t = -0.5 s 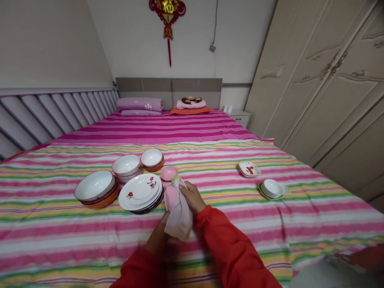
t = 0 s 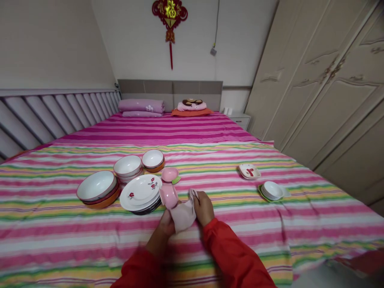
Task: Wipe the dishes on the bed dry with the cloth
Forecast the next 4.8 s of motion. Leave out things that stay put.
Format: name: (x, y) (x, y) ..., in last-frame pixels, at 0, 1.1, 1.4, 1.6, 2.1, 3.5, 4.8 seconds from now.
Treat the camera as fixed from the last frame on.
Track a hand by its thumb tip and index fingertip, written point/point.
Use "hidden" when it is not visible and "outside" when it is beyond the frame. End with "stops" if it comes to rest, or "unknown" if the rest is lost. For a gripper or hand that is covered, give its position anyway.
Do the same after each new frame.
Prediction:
small pink bowl with green handle: (169, 195) (212, 173) (245, 165) (249, 166) hidden (251, 171) (251, 171)
small pink bowl with green handle: (170, 174) (170, 174) (170, 174) (170, 174) (170, 174) (183, 184) (187, 198)
pale pink cloth: (184, 214) (195, 210) (195, 210) (195, 210) (195, 210) (195, 210) (202, 207)
right hand: (194, 196)/(191, 196) (221, 179)/(219, 186) (248, 169)/(246, 174) (252, 168)/(249, 173) unknown

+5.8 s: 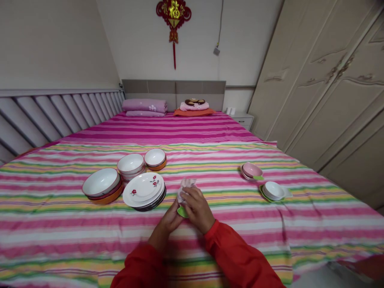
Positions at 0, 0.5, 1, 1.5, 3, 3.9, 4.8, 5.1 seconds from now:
small pink bowl with green handle: (183, 204) (185, 202) (189, 200) (189, 200) (188, 199) (185, 196) stops
pale pink cloth: (185, 189) (186, 186) (197, 202) (197, 188) (197, 187) (185, 194) (190, 206) (196, 196)
left hand: (179, 195)/(185, 190) (182, 197)/(185, 191) (184, 200)/(185, 189) (179, 194)/(189, 189) (179, 195)/(188, 191) (180, 195)/(186, 190) (177, 193)/(192, 194) (175, 194)/(187, 189)
right hand: (187, 203)/(178, 196) (187, 190)/(181, 186) (198, 196)/(196, 196) (198, 190)/(195, 185) (199, 196)/(195, 189) (186, 201)/(182, 195) (187, 214)/(187, 209) (189, 197)/(191, 197)

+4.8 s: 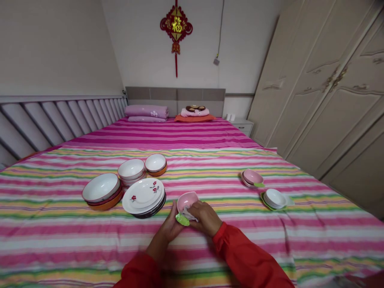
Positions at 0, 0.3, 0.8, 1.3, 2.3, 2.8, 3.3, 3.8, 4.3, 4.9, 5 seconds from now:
pale pink cloth: (190, 213) (196, 203) (203, 203) (192, 191) (200, 206) (188, 195) (182, 206) (200, 207) (195, 196) stops
left hand: (177, 199)/(192, 201) (175, 200)/(187, 195) (180, 203)/(182, 193) (185, 206)/(187, 195) (181, 202)/(183, 193) (180, 201)/(184, 192) (177, 201)/(184, 198) (181, 204)/(183, 193) stops
right hand: (187, 221)/(187, 216) (189, 203)/(191, 203) (200, 192)/(200, 194) (187, 193)/(185, 192) (198, 206)/(194, 203) (188, 205)/(182, 197) (184, 221)/(177, 213) (201, 212)/(196, 205) (195, 208)/(187, 199) (200, 205)/(190, 200) (198, 205)/(188, 201)

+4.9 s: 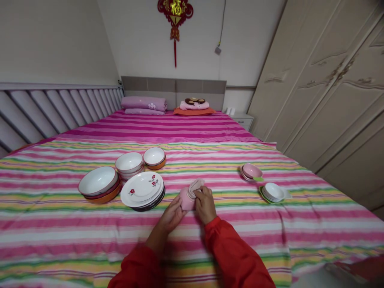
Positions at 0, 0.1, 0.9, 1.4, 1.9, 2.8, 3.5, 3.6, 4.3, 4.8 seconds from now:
pale pink cloth: (196, 188) (193, 188) (197, 195) (195, 188) (195, 190) (198, 188) (192, 183) (186, 186) (201, 193) (183, 193)
right hand: (199, 198)/(189, 193) (197, 198)/(187, 194) (202, 203)/(193, 202) (201, 198)/(192, 195) (199, 201)/(189, 198) (199, 190)/(192, 190) (191, 191)/(186, 191) (185, 198)/(180, 196) (201, 196)/(195, 199) (182, 206)/(177, 199)

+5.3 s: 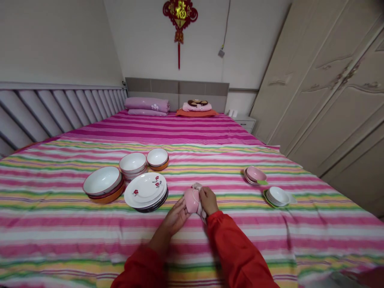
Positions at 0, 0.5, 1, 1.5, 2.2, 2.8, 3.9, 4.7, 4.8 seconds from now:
pale pink cloth: (200, 200) (203, 205) (207, 209) (206, 209) (196, 227) (187, 190) (204, 206) (179, 203) (177, 206)
left hand: (186, 200)/(186, 190) (187, 201)/(188, 191) (183, 198)/(185, 189) (186, 201)/(187, 189) (180, 196)/(181, 186) (185, 200)/(190, 195) (185, 200)/(186, 189) (180, 195)/(186, 197) (180, 195)/(185, 197)
right hand: (199, 187)/(198, 196) (200, 187)/(194, 184) (203, 192)/(201, 191) (203, 189)/(205, 196) (200, 205)/(196, 209) (185, 199)/(180, 192) (203, 189)/(198, 188) (187, 210)/(180, 202) (185, 216)/(177, 208)

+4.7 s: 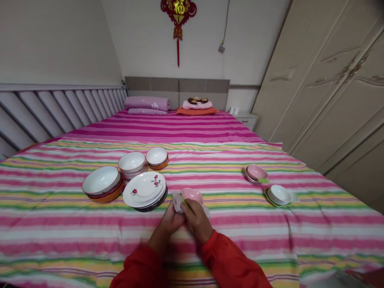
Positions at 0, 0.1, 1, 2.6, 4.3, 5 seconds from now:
small pink bowl with green handle: (192, 197) (191, 197) (187, 201) (185, 197) (258, 168) (260, 172)
pale pink cloth: (178, 202) (176, 205) (189, 211) (214, 216) (214, 216) (207, 214)
left hand: (179, 194)/(185, 196) (179, 194)/(184, 196) (183, 195)/(191, 193) (173, 198)/(181, 212) (179, 194)/(187, 188) (181, 198)/(188, 194)
right hand: (186, 209)/(179, 201) (183, 215)/(176, 207) (182, 203)/(178, 203) (178, 209)/(177, 218) (267, 168)/(266, 168) (200, 212)/(204, 200)

